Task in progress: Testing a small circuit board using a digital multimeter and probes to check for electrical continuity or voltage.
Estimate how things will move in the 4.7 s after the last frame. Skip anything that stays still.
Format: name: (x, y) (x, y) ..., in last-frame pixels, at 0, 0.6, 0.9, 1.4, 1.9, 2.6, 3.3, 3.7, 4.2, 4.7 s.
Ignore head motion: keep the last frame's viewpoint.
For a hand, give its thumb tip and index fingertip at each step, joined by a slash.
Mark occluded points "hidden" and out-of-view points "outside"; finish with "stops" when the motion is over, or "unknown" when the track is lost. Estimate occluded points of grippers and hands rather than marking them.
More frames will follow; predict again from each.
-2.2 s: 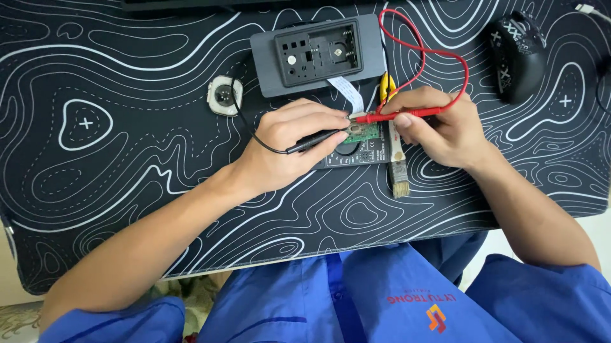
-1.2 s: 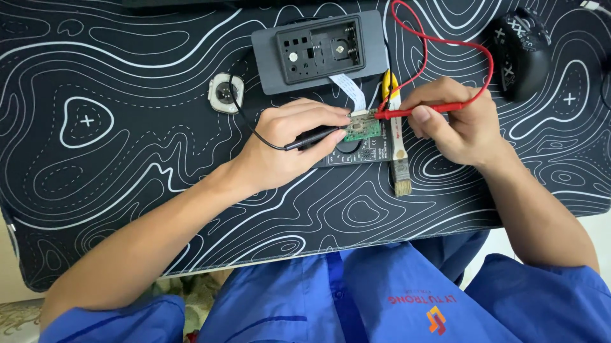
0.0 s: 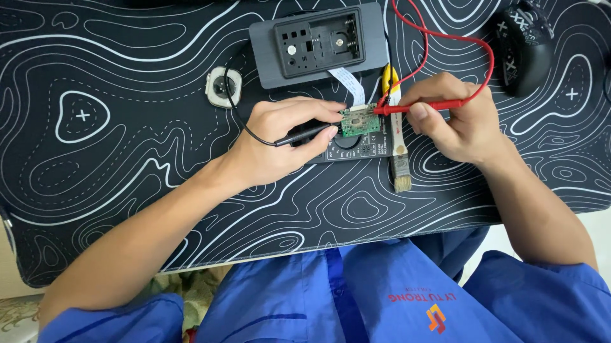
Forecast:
red multimeter probe: (417, 108) (417, 108) (417, 108) (418, 107) (395, 113) (394, 113) (392, 113) (393, 112) (396, 110) (399, 110)
right hand: (416, 105)/(405, 104) (415, 106)/(405, 100) (416, 106)/(406, 104) (414, 106)/(405, 101) (390, 113)/(379, 105) (391, 114)/(378, 105) (394, 113)/(379, 104) (394, 112)/(378, 103) (397, 109)/(380, 100) (396, 105)/(380, 97)

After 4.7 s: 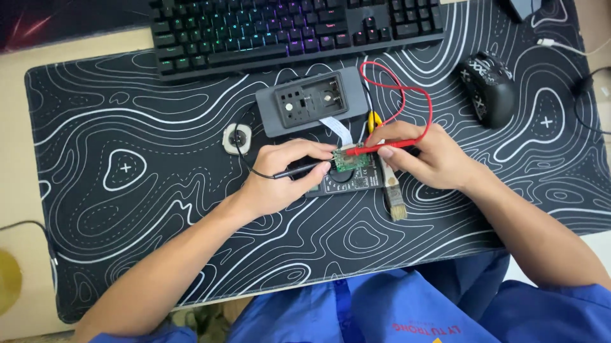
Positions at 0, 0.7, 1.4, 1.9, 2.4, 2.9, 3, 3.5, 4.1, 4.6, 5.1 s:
black multimeter probe: (300, 170) (302, 168) (303, 170) (303, 169) (303, 170) (304, 171) (303, 171) (304, 172) (304, 174) (307, 173) (310, 177)
left hand: (327, 164)/(330, 160) (327, 169)/(332, 162) (327, 168)/(334, 161) (327, 167)/(334, 159) (329, 168)/(336, 159) (330, 167)/(336, 159) (330, 168)/(336, 159) (330, 168)/(337, 160) (331, 172)/(337, 166) (335, 173)/(340, 162) (336, 177)/(341, 165)

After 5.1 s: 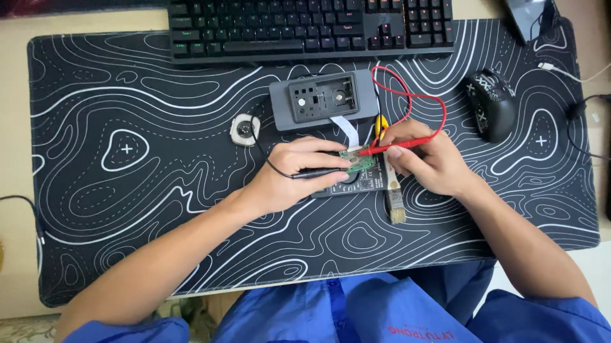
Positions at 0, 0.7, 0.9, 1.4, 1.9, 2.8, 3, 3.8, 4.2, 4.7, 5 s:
left hand: (343, 176)/(349, 164) (347, 175)/(352, 166) (349, 174)/(353, 165) (349, 172)/(355, 165) (347, 171)/(351, 162) (340, 167)/(346, 158) stops

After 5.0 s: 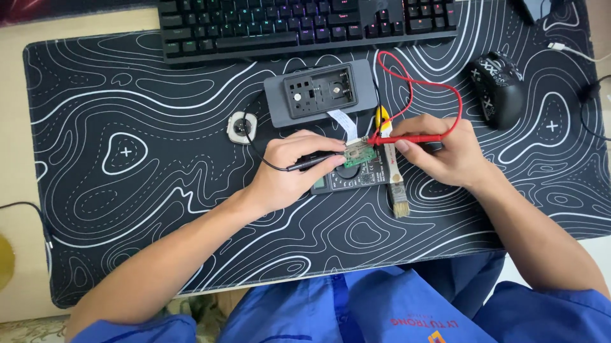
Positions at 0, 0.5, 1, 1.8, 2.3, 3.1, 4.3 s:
red multimeter probe: (404, 140) (398, 147) (397, 145) (448, 153) hidden hidden (387, 146)
right hand: (396, 140)/(391, 132) (388, 147)/(374, 139) (383, 146)/(373, 139) (440, 156)/(434, 164) (553, 301)/(532, 270) (539, 332)/(554, 299) (374, 144)/(365, 147)

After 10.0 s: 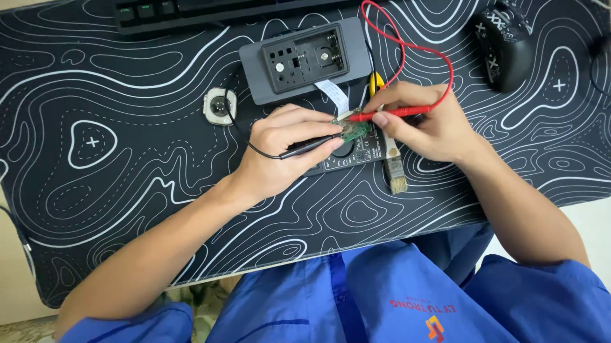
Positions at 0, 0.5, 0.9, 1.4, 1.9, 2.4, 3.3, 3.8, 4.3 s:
red multimeter probe: (390, 114) (389, 112) (388, 108) (394, 122) (372, 109) (376, 107) (367, 108) (359, 127) (359, 127)
black multimeter probe: (307, 147) (308, 145) (276, 158) (244, 160) (262, 161) (263, 162) (288, 165) (299, 154) (323, 128)
small green circuit board: (352, 129) (352, 128) (344, 121) (340, 134) (342, 132) (341, 128) (344, 136) stops
left hand: (336, 140)/(341, 131) (337, 139)/(342, 132) (312, 159)/(314, 152) (282, 162)/(280, 146) (296, 160)/(293, 150) (302, 163)/(295, 164) (319, 176)/(312, 200) (334, 126)/(334, 163) (230, 213)/(158, 269)
right hand: (372, 111)/(363, 105) (372, 112)/(362, 107) (372, 111)/(364, 104) (375, 118)/(370, 122) (346, 149)/(348, 116) (354, 140)/(352, 112) (357, 101)/(378, 115) unknown

